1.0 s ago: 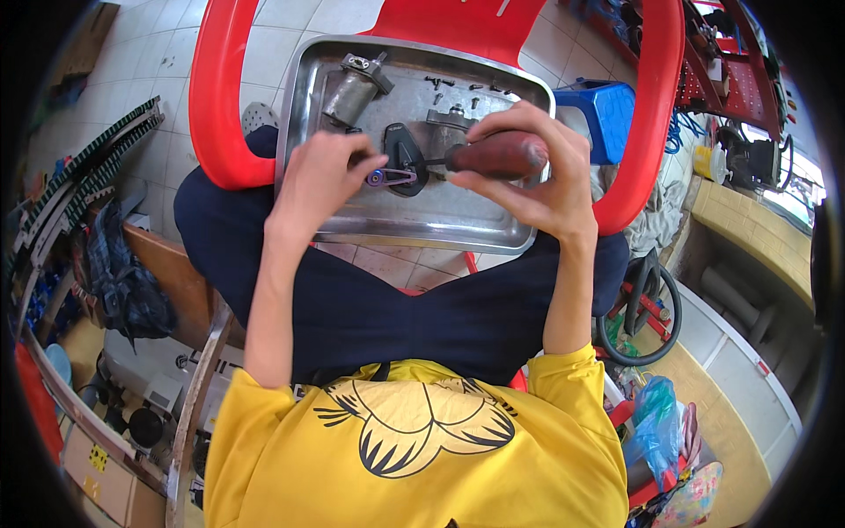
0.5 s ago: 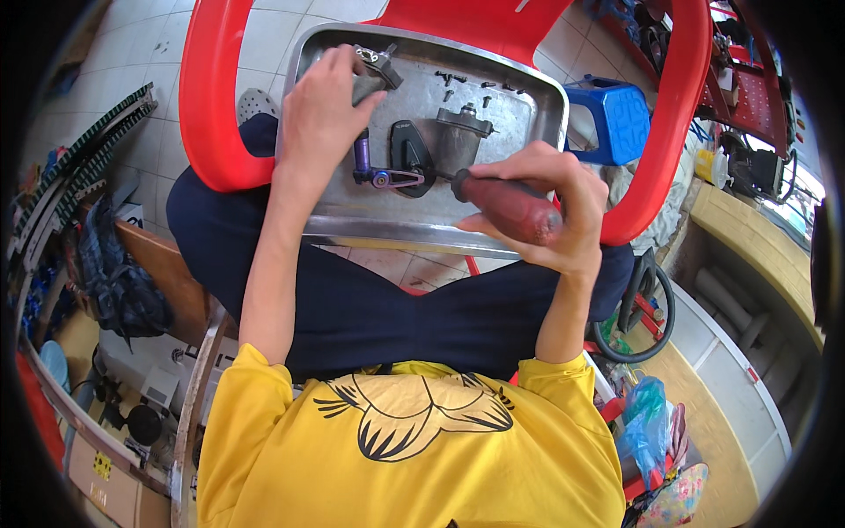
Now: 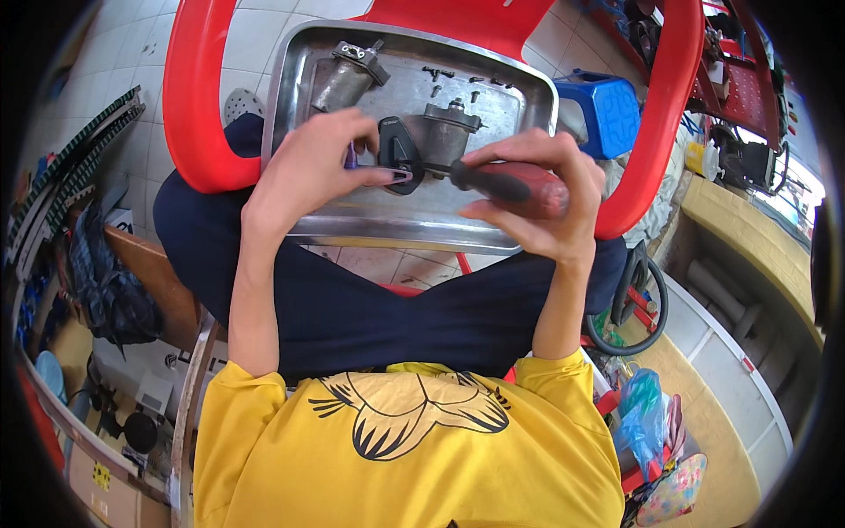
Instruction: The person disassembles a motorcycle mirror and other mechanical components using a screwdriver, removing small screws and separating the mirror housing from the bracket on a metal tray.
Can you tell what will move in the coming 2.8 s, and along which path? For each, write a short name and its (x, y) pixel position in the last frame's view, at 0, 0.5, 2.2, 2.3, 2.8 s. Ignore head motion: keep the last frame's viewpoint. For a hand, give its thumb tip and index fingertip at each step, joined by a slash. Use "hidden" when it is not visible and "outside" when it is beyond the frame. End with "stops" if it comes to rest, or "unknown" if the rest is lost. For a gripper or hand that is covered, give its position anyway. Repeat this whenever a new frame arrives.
red-handled screwdriver: (510, 186) (451, 158) (513, 154) (512, 168) (505, 162)
black motorcycle mirror with purple bracket: (397, 157) (365, 161) (397, 158) stops
left hand: (376, 169)/(362, 142) (375, 183)/(370, 152) (372, 186)/(359, 166) stops
right hand: (463, 204)/(490, 156) (427, 203)/(421, 145) (482, 175)/(519, 134) (489, 191)/(493, 147) (470, 200)/(484, 106)

